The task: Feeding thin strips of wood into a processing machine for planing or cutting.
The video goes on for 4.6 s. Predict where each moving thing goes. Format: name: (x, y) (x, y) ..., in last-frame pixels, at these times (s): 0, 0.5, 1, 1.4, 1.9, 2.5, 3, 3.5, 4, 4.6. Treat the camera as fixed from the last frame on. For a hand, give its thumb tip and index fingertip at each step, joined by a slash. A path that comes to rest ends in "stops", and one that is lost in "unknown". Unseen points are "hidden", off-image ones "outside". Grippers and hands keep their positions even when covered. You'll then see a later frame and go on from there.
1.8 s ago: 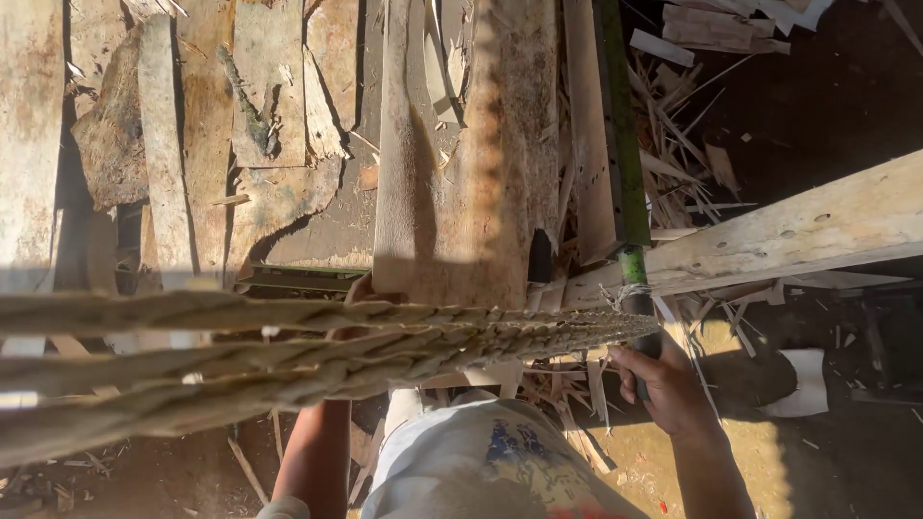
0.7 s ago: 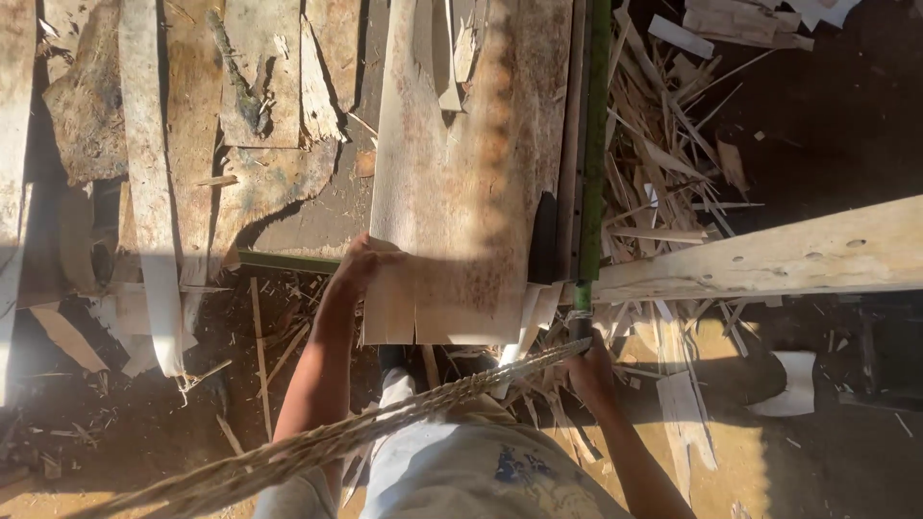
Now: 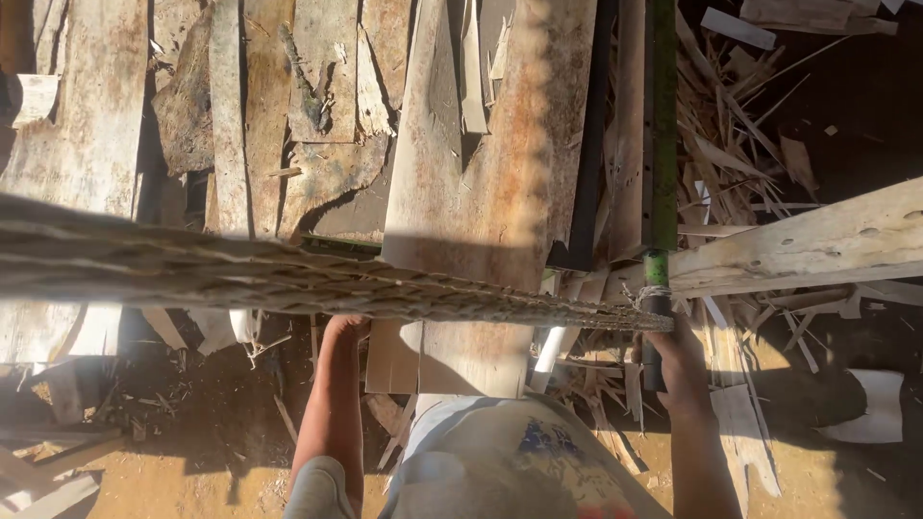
wide forked veneer sheet: (476, 195) (472, 196) (417, 184) (359, 226) (319, 245) (59, 346) hidden hidden hidden hidden
green cutter lever with blade: (660, 159) (645, 146) stops
long narrow pale veneer strip: (229, 159) (229, 159) (229, 159) (229, 159) (229, 159) (229, 159) (229, 159) (58, 205) (92, 206) (257, 186)
left hand: (397, 291)/(402, 282) (421, 277)/(422, 259) (358, 276)/(356, 254) (338, 319)/(336, 305) (327, 337)/(310, 307) (47, 457)/(16, 440) (192, 417)/(198, 403) (245, 325)/(226, 320) (250, 329)/(247, 319) (287, 290)/(282, 269)
right hand: (651, 326)/(647, 316) (504, 361)/(508, 338) (486, 331)/(488, 297) (484, 331)/(491, 294) (459, 368)/(447, 335) (302, 336)/(275, 310) (166, 362)/(157, 348) (342, 334)/(344, 326) (295, 310)/(303, 301) (347, 274)/(344, 254)

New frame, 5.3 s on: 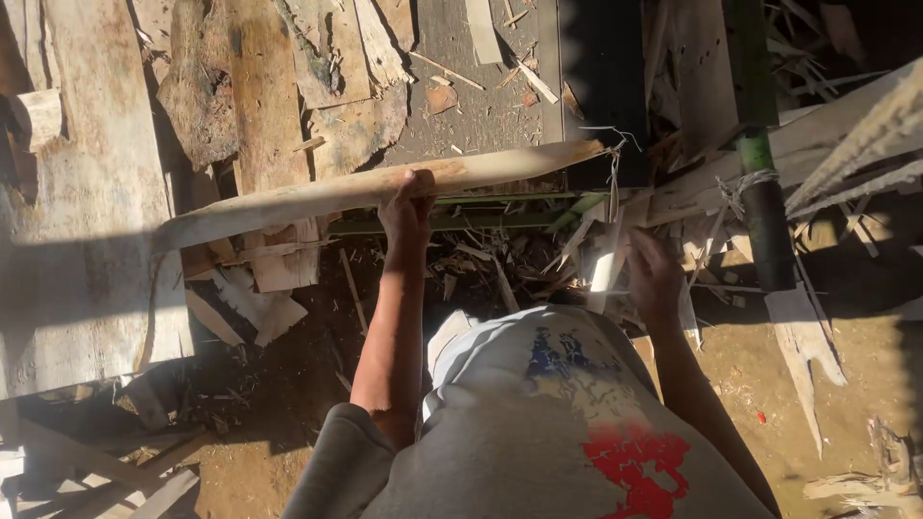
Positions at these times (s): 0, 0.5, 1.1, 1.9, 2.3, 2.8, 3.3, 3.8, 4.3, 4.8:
green cutter lever with blade: (747, 72) (773, 49) (846, 20) (772, 58) (762, 65) (783, 56) (712, 95) (746, 67) (771, 61) (781, 47)
long narrow pale veneer strip: (378, 187) (473, 157) (496, 96) (622, 100) (592, 145) (543, 91) (546, 105) (564, 106) (595, 112) (658, 54)
left hand: (409, 173)/(410, 173) (541, 135)/(539, 143) (562, 89)/(558, 98) (612, 171)/(603, 166) (533, 182)/(535, 178) (513, 93)/(509, 92) (512, 115)/(506, 114) (546, 174)/(546, 175) (593, 238)/(591, 231) (640, 148)/(623, 111)
right hand: (632, 247)/(634, 231) (775, 235)/(779, 209) (814, 229)/(820, 201) (749, 247)/(764, 233) (744, 253)/(762, 226) (765, 242)/(799, 189) (695, 259)/(714, 233) (723, 236)/(742, 212) (744, 234)/(756, 221) (759, 242)/(774, 218)

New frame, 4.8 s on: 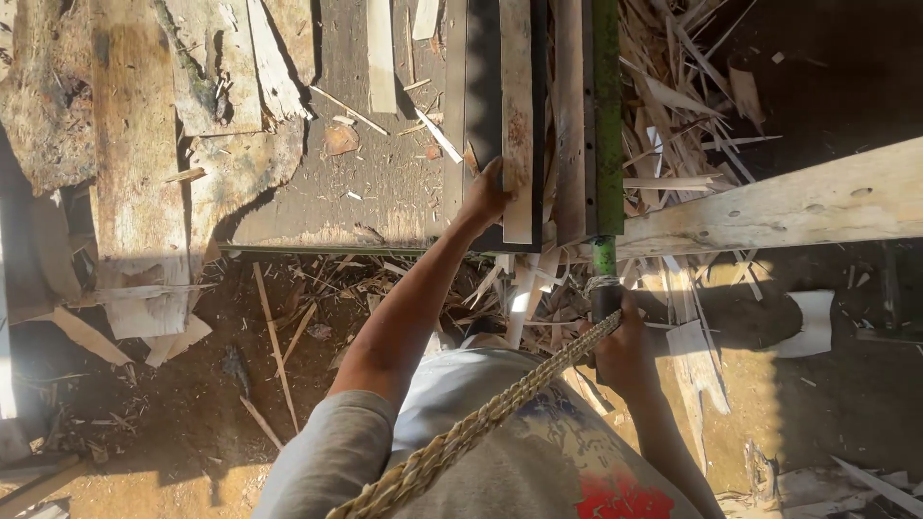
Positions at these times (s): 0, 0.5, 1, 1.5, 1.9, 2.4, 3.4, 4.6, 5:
green cutter lever with blade: (607, 130) (601, 125) (593, 122) (575, 130) (571, 100) (575, 84) (585, 48) (485, 70) (436, 75)
long narrow pale veneer strip: (516, 108) (534, 94) (536, 95) (542, 94) (461, 128) hidden hidden hidden hidden
long brown veneer plank: (137, 144) (137, 144) (137, 144) (137, 144) (137, 144) (137, 144) (137, 144) (125, 174) (145, 184)
left hand: (514, 194)/(501, 153) (520, 164)/(526, 117) (519, 155)/(527, 109) (524, 149)/(531, 107) (472, 223)/(450, 190) (51, 117)/outside (389, 285)/(384, 270) (222, 330)/(225, 335) (233, 385)/(256, 377)
right hand: (582, 320)/(604, 294) (570, 314)/(593, 283) (566, 312)/(590, 279) (550, 305)/(570, 282) (563, 315)/(585, 293) unknown

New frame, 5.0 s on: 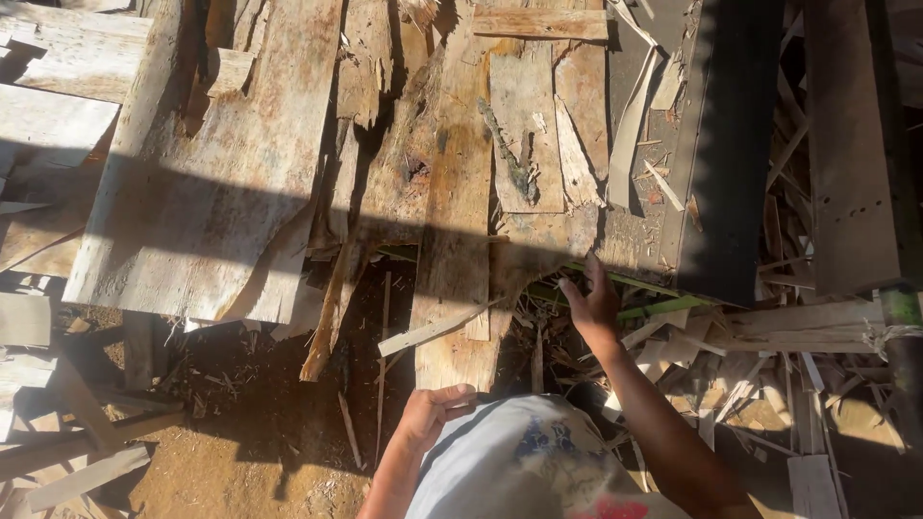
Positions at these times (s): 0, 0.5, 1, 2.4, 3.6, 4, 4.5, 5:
green cutter lever with blade: (887, 166) (887, 166) (887, 166) outside (827, 234) (877, 220) outside (922, 226)
short rectangular veneer piece: (526, 130) (525, 141) (590, 140) (688, 215) (656, 182) (628, 157) (747, 205) (741, 209)
long brown veneer plank: (457, 195) (458, 197) (444, 182) stops
small dark bark piece: (508, 153) (508, 153) (569, 177) (675, 256) stops
left hand: (462, 386)/(471, 388) (456, 390)/(449, 369) (422, 401)/(426, 410) (627, 235)/(606, 214) (594, 158)/(605, 144) (587, 182)/(567, 176) (701, 257)/(697, 260) (699, 260)/(696, 261)
right hand: (562, 281)/(592, 254) (540, 213)/(574, 186) (611, 231)/(612, 220) (896, 400)/(833, 374) (734, 386)/(753, 374) (768, 385)/(785, 370) (823, 395)/(841, 374) (808, 398)/(830, 378)

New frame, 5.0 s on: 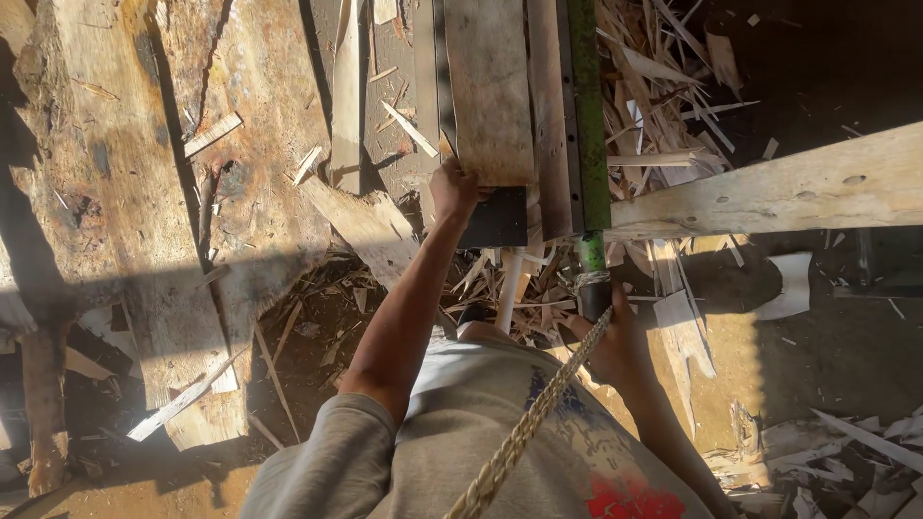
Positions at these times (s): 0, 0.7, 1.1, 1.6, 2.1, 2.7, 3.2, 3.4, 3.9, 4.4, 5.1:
green cutter lever with blade: (588, 130) (569, 119) (586, 110) (607, 107) (574, 120) (553, 128) (560, 109) (554, 114) (576, 107) (565, 127) (554, 11)
short rectangular veneer piece: (490, 89) (429, 93) (435, 83) (478, 84) (483, 82) (480, 93) (412, 124) (417, 111) (428, 102) (398, 119) (401, 214)
left hand: (474, 167)/(474, 168) (426, 183)/(403, 167) (470, 150)/(440, 131) (460, 146)/(461, 136) (475, 135)/(456, 112) (454, 136)/(446, 105) (360, 115)/(368, 102) (365, 93)/(373, 78) (359, 93)/(377, 78) (337, 138)/(344, 129) (404, 282)/(397, 252)
right hand: (575, 320)/(598, 286) (555, 303)/(575, 281) (567, 309)/(590, 285) (580, 309)/(595, 277) (566, 304)/(581, 285) (539, 299)/(558, 281) (559, 300)/(578, 268) (554, 297)/(573, 273) (569, 292)/(593, 266) (557, 303)/(579, 283) (630, 271)/(594, 262)

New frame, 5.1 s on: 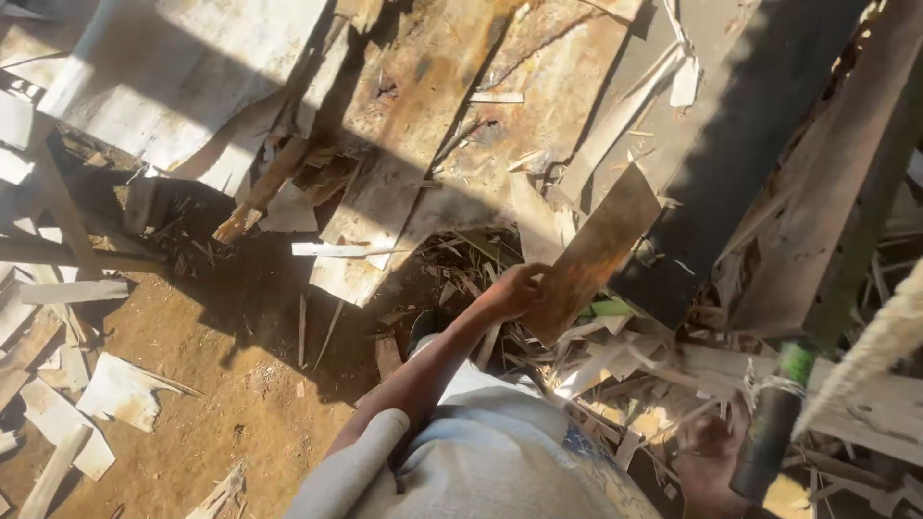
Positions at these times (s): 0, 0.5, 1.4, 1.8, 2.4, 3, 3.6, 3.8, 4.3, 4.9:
short rectangular veneer piece: (591, 252) (291, 20) hidden hidden hidden hidden hidden hidden hidden hidden
long brown veneer plank: (411, 130) (411, 130) (429, 121) (412, 84) (336, 93) (32, 54) (32, 54) (32, 54) (32, 54) hidden
wide veneer sheet with a hole: (187, 58) (187, 58) (187, 58) (187, 58) (187, 58) outside (363, 66) (355, 58) (474, 85) (507, 106)
left hand: (546, 296)/(558, 273) (286, 85)/(262, 60) (359, 213)/(358, 195) (369, 235)/(358, 205) (261, 170)/(277, 171) (179, 156)/(194, 166) (334, 316)/(349, 317) (293, 254)/(318, 257) (396, 214)/(417, 201) (381, 140)/(436, 153)
right hand: (744, 438)/(713, 407) (563, 358)/(560, 353) (416, 289)/(433, 278) (421, 280)/(431, 282) (426, 281)/(435, 270) (368, 263)/(373, 253) (417, 193)/(439, 179) (407, 195)/(422, 176) (497, 262)/(521, 307) (370, 209)/(401, 186)

